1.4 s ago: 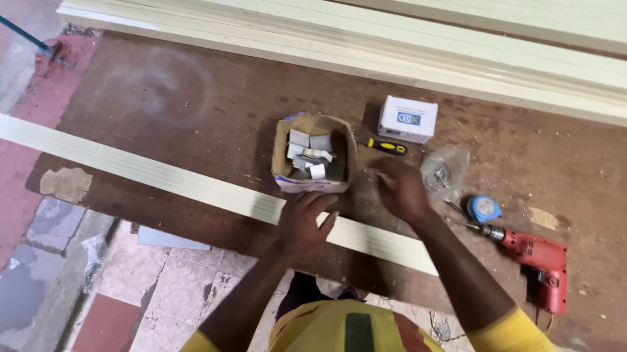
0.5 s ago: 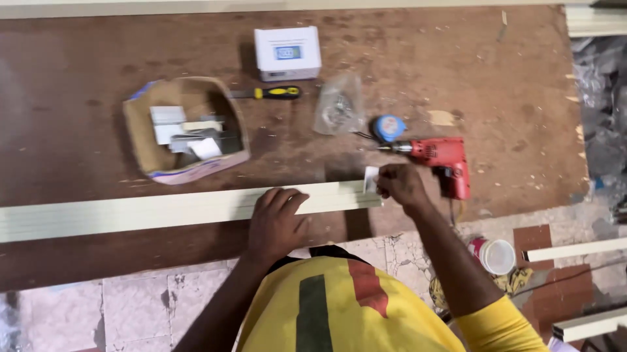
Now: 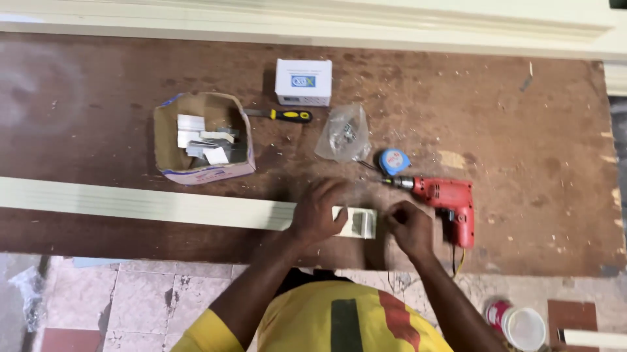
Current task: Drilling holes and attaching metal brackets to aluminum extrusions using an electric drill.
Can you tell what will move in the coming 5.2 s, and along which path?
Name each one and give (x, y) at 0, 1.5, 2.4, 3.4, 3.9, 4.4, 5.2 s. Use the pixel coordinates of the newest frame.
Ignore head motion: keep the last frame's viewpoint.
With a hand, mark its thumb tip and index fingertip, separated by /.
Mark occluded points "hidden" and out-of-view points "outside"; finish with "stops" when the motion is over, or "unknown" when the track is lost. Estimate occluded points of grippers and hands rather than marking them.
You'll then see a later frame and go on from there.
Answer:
clear plastic bag: (344, 134) (362, 146) hidden (331, 133) (330, 131) (558, 52) (560, 94)
bunch of small screws: (345, 135) (371, 161) hidden (326, 172) stops
left hand: (344, 208)/(349, 183) (327, 139)/(335, 129) (137, 163)/(110, 144) (303, 125)/(303, 120) (297, 121)/(303, 121) (301, 163)/(306, 156) (339, 147)/(336, 140)
right hand: (388, 217)/(390, 216) (390, 142)/(351, 127) (174, 129)/(165, 127) (364, 134)/(364, 118) (351, 130)/(351, 118) (350, 152)/(350, 144) (452, 175)/(458, 169)

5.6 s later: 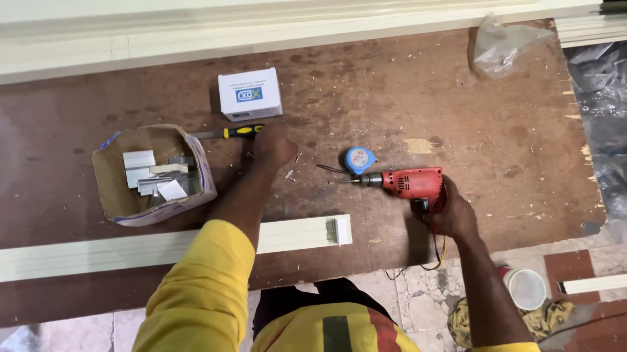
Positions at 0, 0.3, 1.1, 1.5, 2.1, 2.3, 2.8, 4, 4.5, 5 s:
red electric drill: (415, 184) (446, 193) (422, 254) (426, 252) (413, 272) (409, 275) (406, 268) (408, 270) (411, 270) (382, 263)
small silver screw: hidden (296, 150) (314, 174) (312, 168) (349, 185) (347, 187) (345, 192) (344, 194) (346, 225) (331, 235)
left hand: (290, 143)/(286, 138) (297, 150)/(296, 150) (307, 174)/(310, 173) (316, 187)/(316, 172) (337, 250)/(329, 218) (339, 254)/(332, 217) (339, 255)/(333, 221) (338, 256)/(333, 222) (333, 255)/(331, 222) (333, 247)/(330, 219)
right hand: (421, 210)/(442, 177) (440, 221)/(457, 195) (416, 273)/(412, 214) (425, 272)/(423, 214) (439, 289)/(435, 235) (439, 289)/(434, 235) (439, 285)/(436, 229) (442, 287)/(442, 232) (443, 290)/(434, 236) (415, 292)/(401, 240)

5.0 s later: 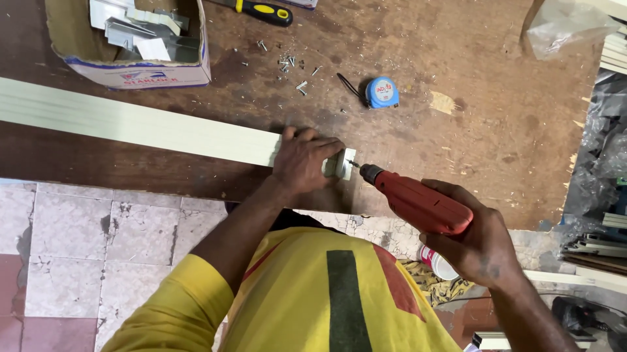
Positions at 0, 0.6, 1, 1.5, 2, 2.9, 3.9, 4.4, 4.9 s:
red electric drill: (421, 202) (407, 185) (393, 180) (392, 166) (444, 201) (420, 212) (438, 220) (443, 224) (432, 223)
small silver screw: (350, 161) (350, 148) (344, 140) hidden hidden hidden hidden hidden hidden
small silver screw: hidden hidden hidden hidden hidden hidden (315, 110) (352, 135) (370, 159)
left hand: (336, 176)/(341, 146) (333, 176)/(341, 141) (331, 176)/(340, 142) (334, 175)/(342, 144) (335, 181)/(340, 142) (307, 91)/(307, 81) (317, 109)/(317, 115) (346, 125)/(345, 129) (350, 184)/(347, 129)
right hand: (425, 240)/(427, 187) (431, 214)/(401, 156) (409, 199)/(376, 156) (422, 190)/(385, 148) (454, 238)/(456, 180) (429, 242)/(427, 193) (436, 256)/(452, 211) (439, 262)/(459, 211) (434, 258)/(445, 206)

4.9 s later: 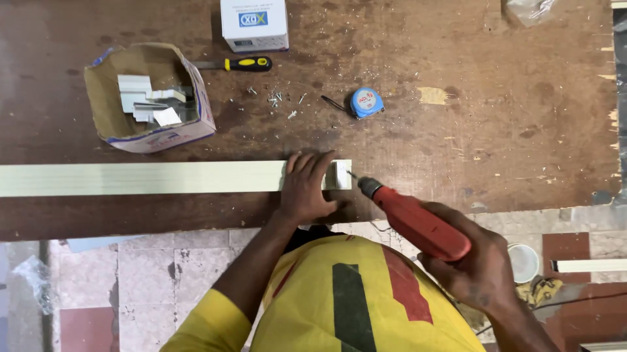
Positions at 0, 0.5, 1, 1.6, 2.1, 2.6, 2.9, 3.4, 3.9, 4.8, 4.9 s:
red electric drill: (419, 223) (395, 231) (385, 209) (379, 210) (379, 217) (378, 199) (433, 198) (450, 220) (449, 210) (436, 211) (432, 213)
small silver screw: (349, 173) (338, 185) (338, 180) (333, 175) (334, 182) hidden hidden hidden hidden hidden hidden
small silver screw: hidden hidden hidden hidden hidden hidden hidden hidden (299, 108) (339, 142) (335, 142)
left hand: (347, 200)/(332, 151) (352, 197)/(331, 157) (328, 192)/(337, 167) (337, 198)/(339, 168) (336, 200)/(338, 170) (330, 192)/(332, 161) (305, 119)/(306, 105) (295, 90)/(295, 89) (301, 106)/(297, 105) (329, 139)/(331, 141) (326, 138)/(329, 140)
right hand: (428, 258)/(429, 205) (395, 258)/(403, 209) (408, 236)/(373, 185) (374, 240)/(371, 194) (370, 246)/(372, 207) (412, 220)/(376, 179) (437, 233)/(446, 177) (453, 255)/(468, 202) (443, 243)/(462, 196) (434, 247)/(449, 198) (430, 247)/(443, 199)

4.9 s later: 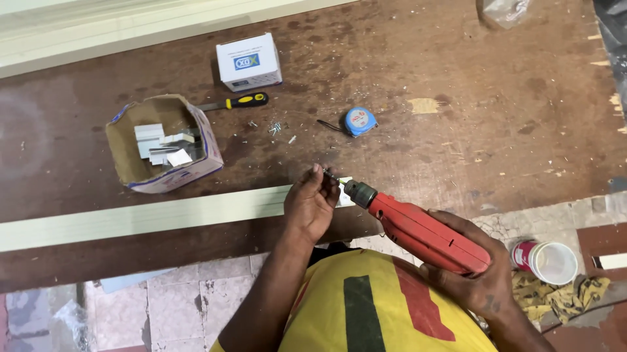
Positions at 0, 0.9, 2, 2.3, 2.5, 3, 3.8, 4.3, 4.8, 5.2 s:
long cream aluminum extrusion: (176, 214) (176, 214) (176, 214) (176, 214) (176, 214) (176, 214) (176, 214) (119, 211) (225, 203) (254, 203)
red electric drill: (425, 233) (430, 231) (381, 235) (373, 234) (371, 234) (369, 226) (360, 224) (419, 231) (462, 269) (437, 262)
small metal angle bracket: (345, 194) (345, 194) (345, 194) (345, 194) (345, 194) (345, 194) (345, 194) (330, 195) (422, 174) hidden
small silver screw: (326, 172) (335, 167) (331, 198) (331, 196) (331, 194) (327, 188) hidden hidden hidden hidden
left hand: (317, 170)/(321, 171) (343, 199)/(320, 167) (336, 213)/(329, 184) (329, 209)/(330, 188) (326, 213)/(330, 190) (322, 205)/(330, 186) (316, 203)/(327, 189) (294, 222)/(287, 184) (217, 222)/(214, 190) (262, 228)/(253, 184)
right hand: (427, 268)/(435, 218) (427, 265)/(440, 216) (377, 262)/(384, 210) (367, 263)/(368, 206) (380, 269)/(367, 208) (372, 261)/(361, 202) (360, 253)/(352, 199) (434, 261)/(417, 215) (467, 301)/(462, 248) (449, 297)/(439, 243)

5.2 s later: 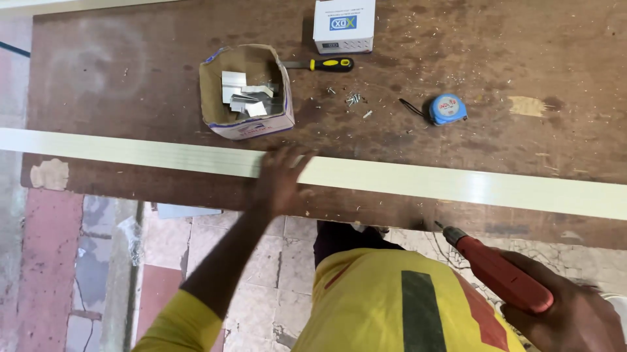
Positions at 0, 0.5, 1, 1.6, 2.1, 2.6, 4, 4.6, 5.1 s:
long cream aluminum extrusion: (313, 170) (316, 174) (337, 174) (346, 172) stops
red electric drill: (500, 274) (494, 250) (476, 227) (471, 217) (476, 220) (477, 220) (490, 235) (473, 240) (497, 231)
small metal angle bracket: (256, 110) (256, 110) (256, 110) (259, 118) (244, 108) (366, 168) (364, 169) (363, 172) (362, 175)
small silver screw: hidden hidden hidden hidden hidden hidden (346, 135) (364, 160) (381, 143)
left hand: (315, 197)/(315, 151) (241, 182)/(243, 153) (344, 174)/(345, 157) (260, 127)/(257, 111) (249, 109)/(242, 110) (360, 180)/(362, 179) (344, 135)/(346, 136) (353, 155)/(360, 155) (364, 196)/(357, 154)
right hand: (506, 314)/(508, 254) (495, 283)/(500, 230) (484, 261)/(485, 213) (483, 247)/(481, 204) (486, 250)/(488, 207) (488, 251)/(484, 206) (486, 273)/(502, 215) (465, 273)/(471, 213) (489, 264)/(513, 215)

